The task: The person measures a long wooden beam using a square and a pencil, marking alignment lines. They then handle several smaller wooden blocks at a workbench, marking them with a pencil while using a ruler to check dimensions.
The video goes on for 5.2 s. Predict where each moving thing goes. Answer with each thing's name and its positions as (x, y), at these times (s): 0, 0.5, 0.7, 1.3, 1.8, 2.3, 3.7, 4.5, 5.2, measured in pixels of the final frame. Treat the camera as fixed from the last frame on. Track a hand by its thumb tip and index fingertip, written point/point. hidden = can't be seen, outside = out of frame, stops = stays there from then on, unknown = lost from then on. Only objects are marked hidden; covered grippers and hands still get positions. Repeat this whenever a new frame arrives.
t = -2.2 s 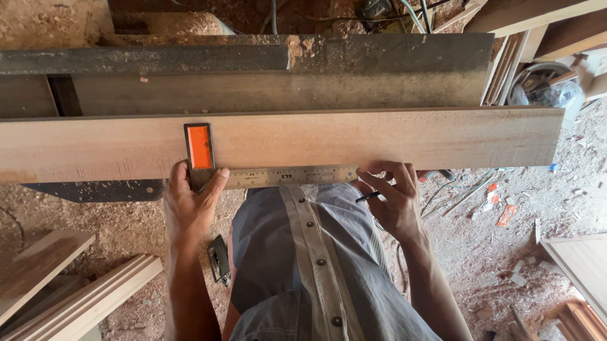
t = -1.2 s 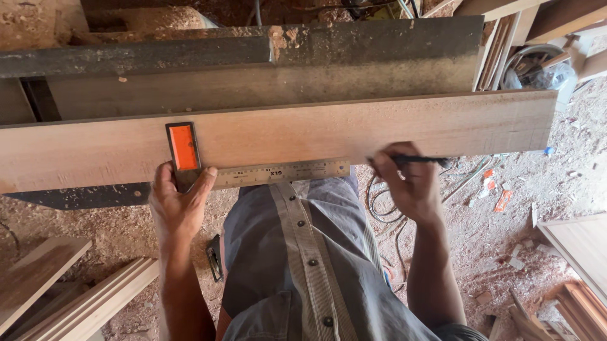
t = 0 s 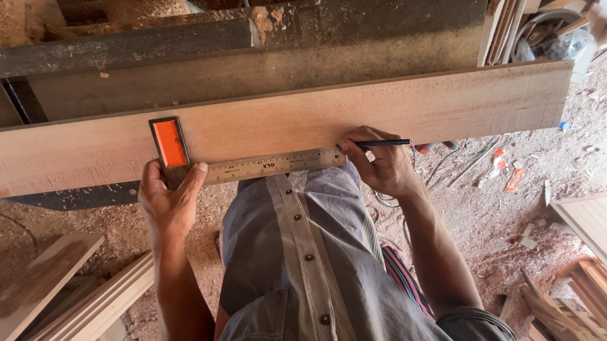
black pencil: (377, 143) (378, 144) (388, 136) (382, 142) (381, 142) (389, 135) (333, 149) (336, 145) (338, 143)
right hand: (343, 147)/(348, 141) (344, 146)/(348, 140) (355, 139)/(352, 138) (350, 145)/(353, 140) (348, 144)/(351, 140) (355, 139)/(352, 139) (303, 147)/(303, 146) (304, 146)/(305, 145) (306, 142)/(305, 144)

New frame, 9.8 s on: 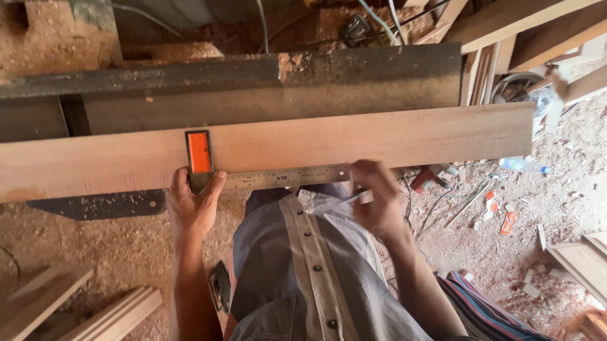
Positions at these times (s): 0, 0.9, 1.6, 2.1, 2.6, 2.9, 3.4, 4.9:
steel try square with orange handle: (249, 180) (282, 143) (297, 138) (298, 137) (297, 137) (296, 139) (305, 140) (336, 143)
black pencil: (358, 195) (319, 195) (364, 188) (342, 178) (324, 169) (344, 169) (350, 168) (383, 173)
left hand: (223, 172)/(204, 176) (271, 118)/(259, 89) (290, 97)/(277, 69) (288, 97)/(278, 70) (289, 97)/(279, 69) (285, 96)/(276, 71) (293, 101)/(285, 72) (329, 104)/(319, 76)
right hand: (352, 179)/(353, 171) (302, 202)/(295, 211) (358, 186)/(344, 192) (328, 170)/(328, 157) (314, 167)/(314, 154) (333, 162)/(328, 155) (336, 160)/(334, 151) (371, 162)/(369, 153)

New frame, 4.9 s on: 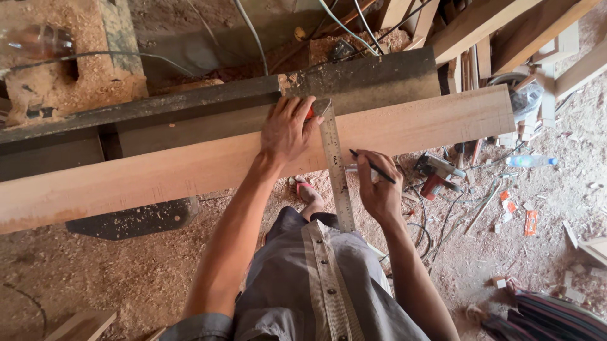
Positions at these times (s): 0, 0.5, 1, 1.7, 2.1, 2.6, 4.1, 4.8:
steel try square with orange handle: (332, 152) (332, 153) (332, 152) (337, 149) (337, 148) (336, 149) (334, 151) (300, 155)
left hand: (320, 119)/(309, 98) (319, 118)/(308, 98) (319, 117)/(309, 99) (322, 116)/(315, 94) (322, 115)/(316, 94) (320, 114)/(313, 95) (323, 114)/(311, 96) (293, 119)/(278, 104)

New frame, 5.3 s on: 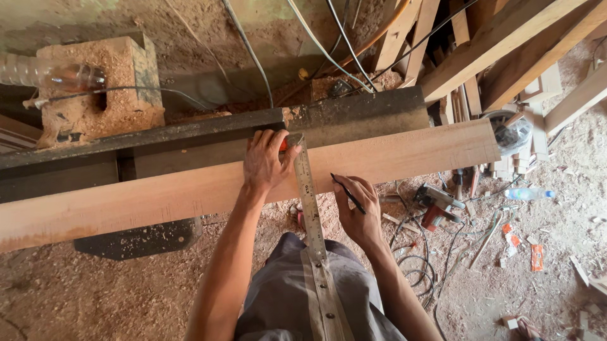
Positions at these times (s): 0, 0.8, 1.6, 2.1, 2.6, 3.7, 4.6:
black pencil: (348, 193) (332, 195) (371, 204) (409, 253) hidden hidden hidden
left hand: (299, 148)/(286, 134) (299, 148)/(287, 134) (292, 144)/(287, 134) (280, 148)/(283, 130) (281, 150)/(284, 133) (279, 151)/(282, 133) (283, 146)/(287, 128)
right hand: (338, 186)/(337, 177) (322, 191)/(321, 180) (365, 194)/(362, 185) (409, 227)/(414, 216) (570, 298)/(569, 281) (488, 263)/(488, 254) (482, 267)/(483, 258)

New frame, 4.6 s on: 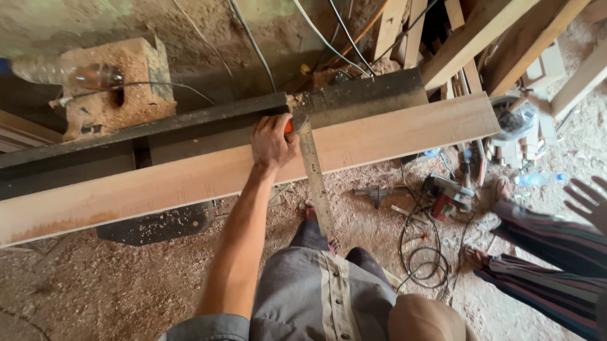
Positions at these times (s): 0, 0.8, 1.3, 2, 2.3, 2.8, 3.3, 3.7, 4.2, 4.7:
steel try square with orange handle: (312, 164) (313, 158) (292, 205) (161, 321) outside outside outside outside outside outside
black pencil: hidden hidden hidden (63, 339) outside outside outside outside outside outside
long pale wooden beam: (185, 182) (185, 182) (185, 182) (185, 182) (185, 182) (185, 182) (185, 182) (185, 182) outside outside
left hand: (287, 133)/(289, 116) (301, 125)/(291, 113) (279, 198)/(274, 203) (172, 325)/(168, 319) outside outside outside outside outside outside
right hand: (483, 237)/(484, 230) (468, 225)/(471, 218) (392, 206)/(401, 195) (62, 336)/(43, 337) outside outside outside outside outside outside

